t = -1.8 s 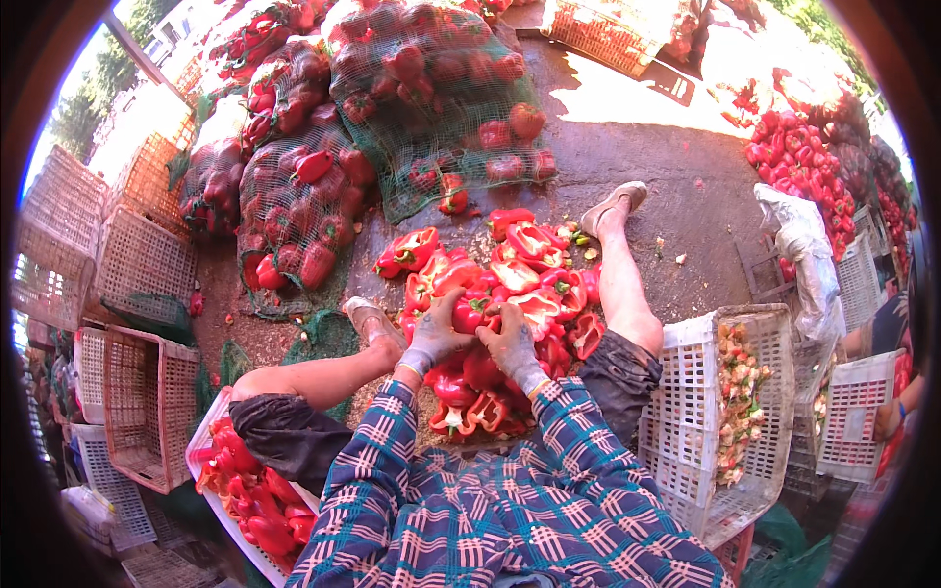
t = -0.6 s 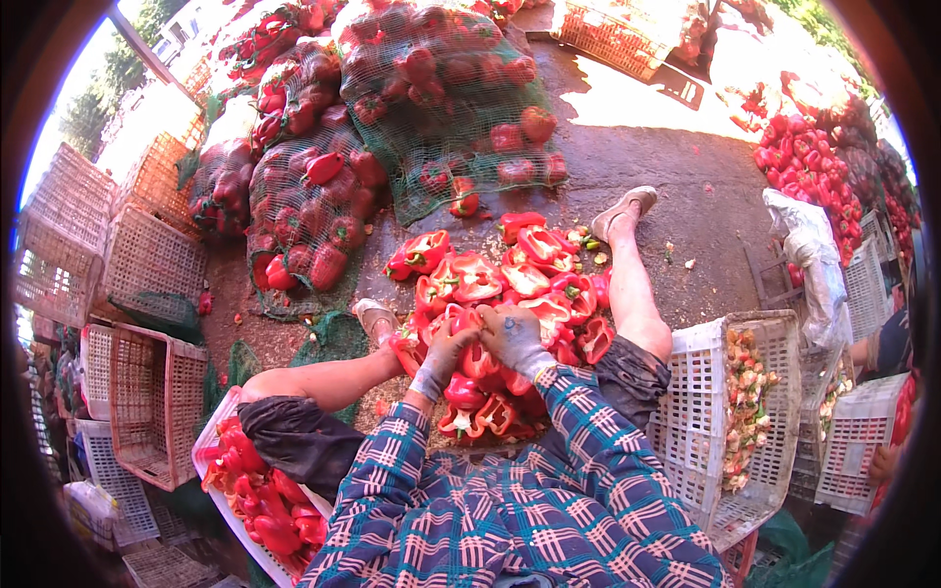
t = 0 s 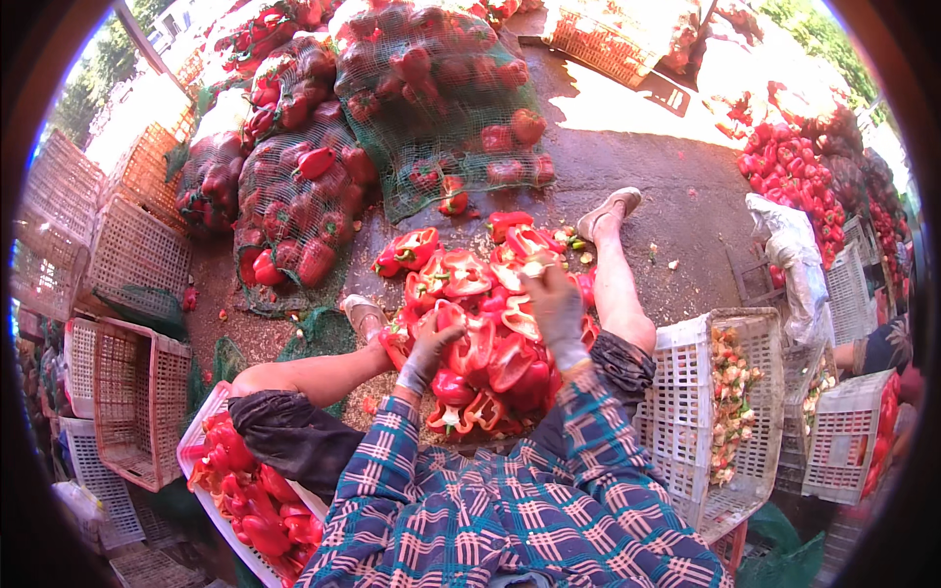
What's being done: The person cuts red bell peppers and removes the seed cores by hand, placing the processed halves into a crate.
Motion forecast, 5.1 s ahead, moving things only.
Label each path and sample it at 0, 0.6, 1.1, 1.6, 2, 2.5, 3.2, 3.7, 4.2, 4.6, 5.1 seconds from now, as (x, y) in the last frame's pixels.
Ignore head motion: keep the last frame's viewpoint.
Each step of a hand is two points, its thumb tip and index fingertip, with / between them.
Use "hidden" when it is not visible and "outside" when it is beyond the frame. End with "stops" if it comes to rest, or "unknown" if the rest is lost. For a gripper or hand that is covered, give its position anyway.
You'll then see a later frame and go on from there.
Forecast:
red bell pepper: (468, 344) (373, 319) (168, 521) (215, 480) (197, 459) (206, 451) (200, 462) stops
red bell pepper: hidden (406, 364) (391, 358) (400, 358) (394, 363) (403, 354) (309, 430) (410, 392) (405, 378) (161, 458) (228, 418)
pepper seed core: hidden hidden hidden hidden hidden hidden hidden hidden (413, 289) (566, 281) (581, 298)
left hand: (459, 328)/(457, 312) (343, 316)/(356, 291) (172, 517)/(145, 518) (236, 478)/(205, 476) (213, 458)/(196, 463) (206, 446)/(196, 454) (393, 433)/(336, 343) (412, 347)/(402, 326) (395, 345)/(405, 329) (177, 441)/(143, 439) (236, 396)/(210, 386)
right hand: (523, 280)/(535, 262) (591, 332)/(603, 306) (418, 345)/(394, 324) (428, 339)/(411, 319) (435, 347)/(420, 322) (458, 329)/(458, 300) (393, 382)/(365, 352) (411, 349)/(404, 325) (409, 293)/(405, 281) (559, 278)/(555, 262) (576, 300)/(578, 281)

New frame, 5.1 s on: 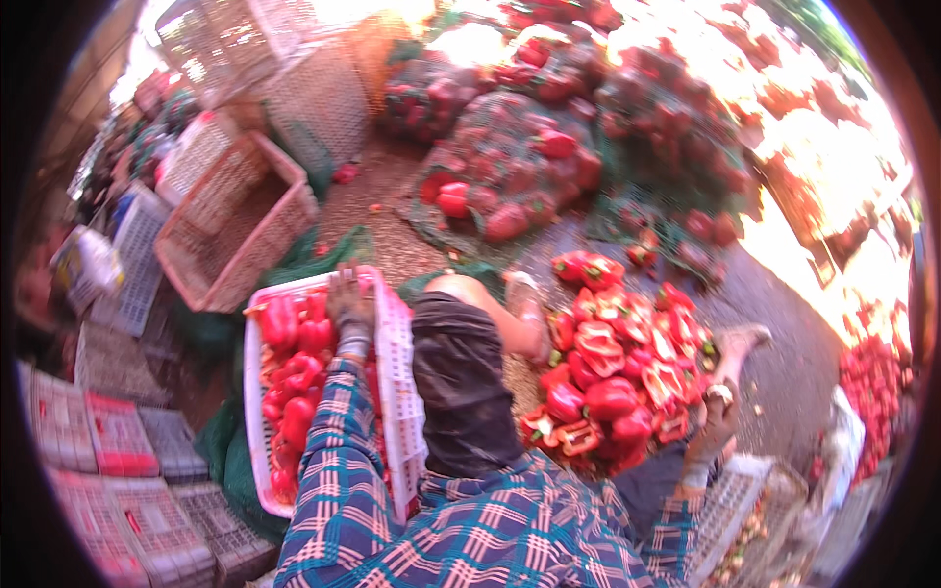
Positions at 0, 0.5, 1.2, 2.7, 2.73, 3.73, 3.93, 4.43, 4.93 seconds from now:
red bell pepper: (353, 298) hidden hidden hidden hidden (373, 308) (373, 308) hidden hidden
red bell pepper: (597, 347) (597, 347) (601, 344) (347, 354) (347, 355) hidden hidden hidden hidden
split red bell pepper: (663, 384) (663, 384) (663, 384) (666, 394) (665, 395) (459, 295) (325, 397) (313, 405) hidden
left hand: (370, 285)/(351, 260) (387, 240)/(382, 220) (552, 341)/(555, 347) (352, 353)/(346, 340) (352, 354)/(345, 341) (278, 362)/(273, 337) (299, 395)/(288, 379) (350, 386)/(347, 394) (340, 339)/(338, 319)
right hand: (717, 393)/(723, 380) (771, 542)/(788, 546) (598, 359)/(606, 353) (679, 405)/(706, 395) (676, 403)/(704, 395) (491, 317)/(503, 279) (367, 420)/(354, 406) (499, 412)/(497, 390) (638, 342)/(650, 310)

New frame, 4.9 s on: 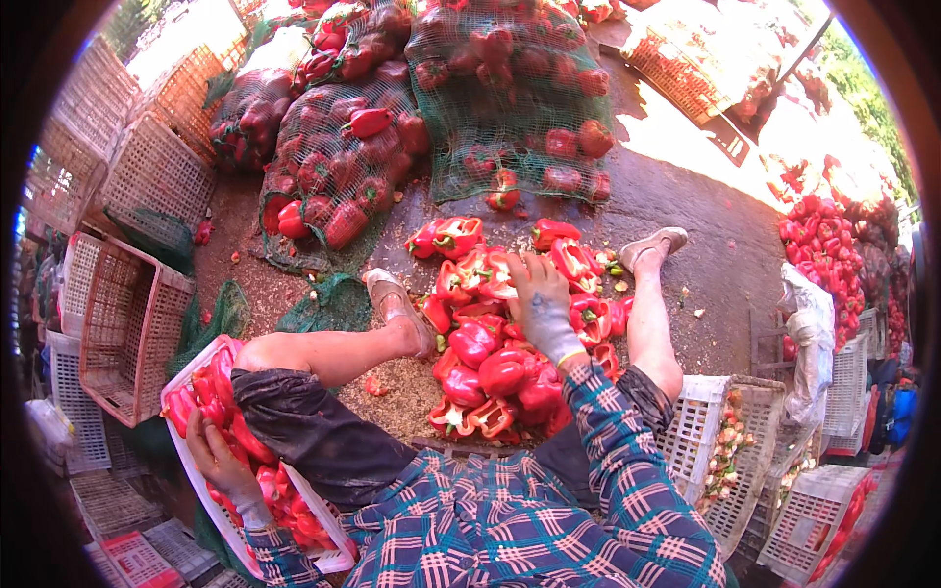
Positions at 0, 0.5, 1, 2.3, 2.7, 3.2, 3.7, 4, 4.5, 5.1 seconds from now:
red bell pepper: (496, 275) (494, 274) (484, 332) (205, 424) (225, 432) hidden hidden hidden hidden hidden
red bell pepper: hidden hidden (479, 272) (479, 272) (479, 272) (477, 266) (443, 322) (428, 314) (457, 338) (459, 340)
left hand: (209, 428)/(201, 410) (415, 340)/(411, 319) (488, 349)/(483, 305) (215, 441)/(182, 419) (235, 435)/(212, 410) (346, 361)/(337, 327) (422, 309)/(436, 302) (428, 318)/(417, 290) (471, 358)/(439, 308) (459, 339)/(445, 311)
right hand: (508, 301)/(507, 263) (506, 281)/(496, 270) (497, 343)/(497, 311) (729, 413)/(749, 396) (472, 301)/(485, 273) (466, 276)/(461, 268) (458, 358)/(451, 353) (475, 331)/(483, 303) (454, 353)/(450, 320) (468, 373)/(496, 309)

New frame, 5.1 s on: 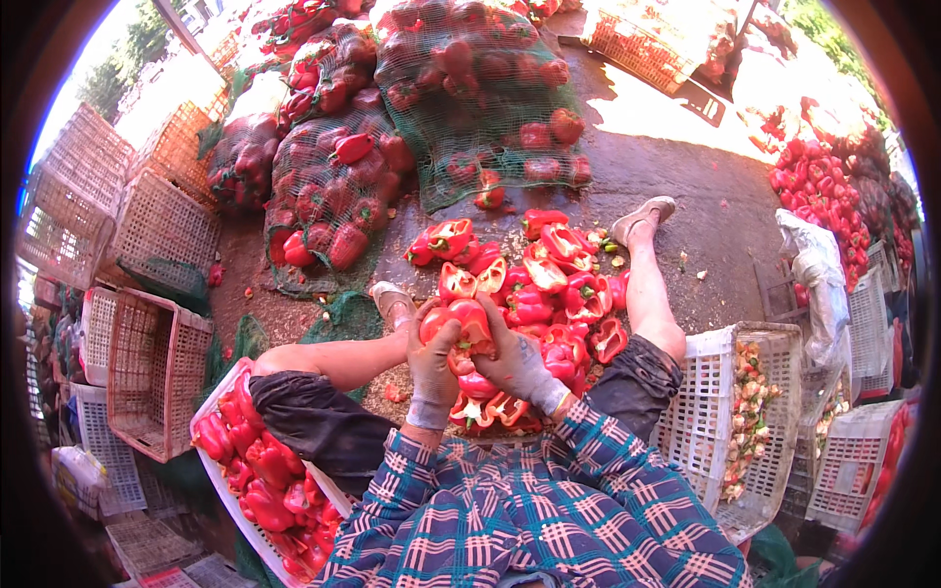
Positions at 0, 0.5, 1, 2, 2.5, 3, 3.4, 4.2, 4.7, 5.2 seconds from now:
red bell pepper: (457, 326) (445, 326) (424, 318) (299, 495) (292, 468) (298, 485) (298, 485) (298, 485) (298, 485) hidden
red bell pepper: (512, 354) (512, 354) (512, 354) (512, 354) (512, 354) (512, 354) (509, 357) (497, 337) (455, 325) (425, 327)
red bell pepper half: hidden hidden hidden hidden hidden hidden hidden hidden (526, 353) (245, 514)
left hand: (455, 323)/(441, 301) (432, 317)/(436, 304) (393, 307)/(404, 292) (310, 482)/(276, 473) (306, 468)/(284, 455) (345, 392)/(348, 365) (484, 345)/(508, 358) (477, 344)/(484, 323) (419, 330)/(469, 309) (353, 375)/(390, 341)
right hand: (472, 358)/(488, 294) (500, 356)/(497, 329) (502, 385)/(504, 366) (430, 394)/(416, 373) (739, 368)/(752, 351) (552, 357)/(563, 314) (508, 350)/(520, 330) (505, 350)/(514, 317) (538, 339)/(532, 301) (265, 531)/(216, 518)

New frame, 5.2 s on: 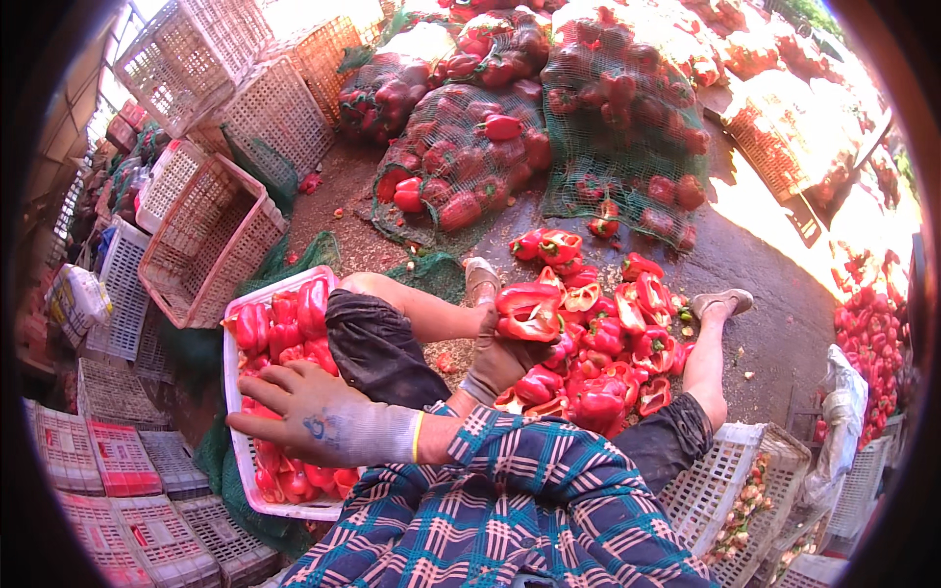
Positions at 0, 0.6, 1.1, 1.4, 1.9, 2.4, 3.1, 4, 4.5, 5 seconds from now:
red bell pepper: (529, 312) (557, 325) (556, 345) (548, 349) (247, 396) (291, 449) hidden hidden hidden hidden
pepper seed core: hidden hidden hidden (575, 356) (654, 307) (733, 352) hidden hidden hidden hidden
red bell pepper: (538, 387) (538, 387) (538, 387) (538, 387) (538, 387) (538, 387) (538, 387) (540, 377) (567, 356) (574, 354)
left hand: (445, 327)/(482, 312) (550, 339)/(553, 307) (542, 361)/(550, 338) (542, 365)/(548, 347) (265, 418)/(242, 384) (307, 447)/(299, 450) (347, 465)/(337, 468) (489, 352)/(499, 350) (546, 347)/(540, 335) (563, 376)/(570, 356)
right hand: (289, 441)/(246, 408) (565, 336)/(581, 317) (574, 354)/(579, 331) (573, 370)/(574, 342) (653, 310)/(645, 288) (730, 356)/(738, 333) (780, 493)/(799, 483) (538, 394)/(544, 354) (604, 361)/(590, 334) (627, 355)/(602, 336)

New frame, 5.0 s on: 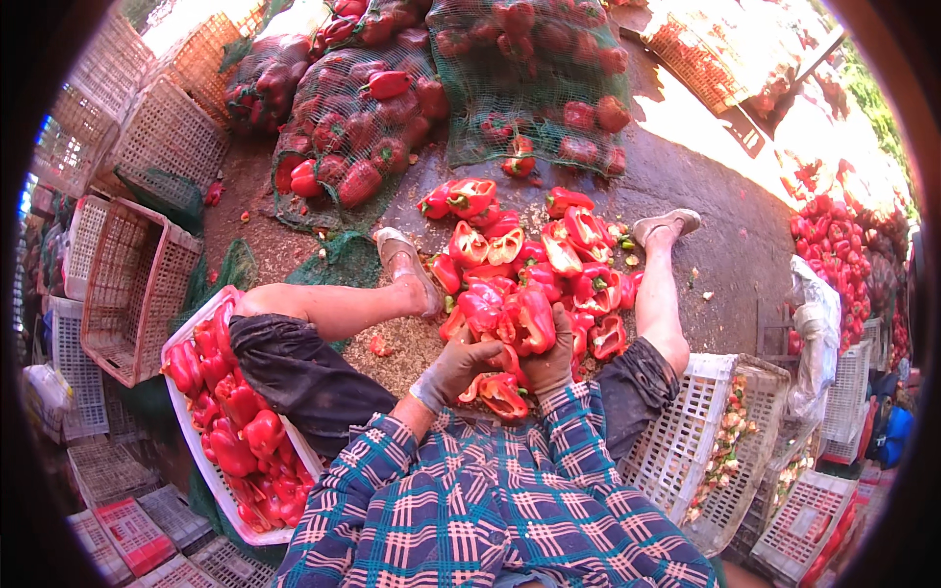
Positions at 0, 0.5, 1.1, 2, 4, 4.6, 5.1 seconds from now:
red bell pepper: (504, 316) (496, 319) (489, 319) (482, 323) (203, 370) (288, 482) (287, 479)
left hand: (497, 343)/(501, 318) (480, 332)/(486, 313) (465, 313)/(476, 307) (461, 326)/(484, 318) (211, 397)/(201, 377) (291, 481)/(266, 467) (297, 484)/(273, 470)
right hand: (564, 308)/(533, 290) (526, 330)/(522, 293) (523, 306)/(520, 286) (499, 335)/(490, 326) (760, 388)/(769, 381) (604, 312)/(607, 287) (467, 398)/(455, 368)

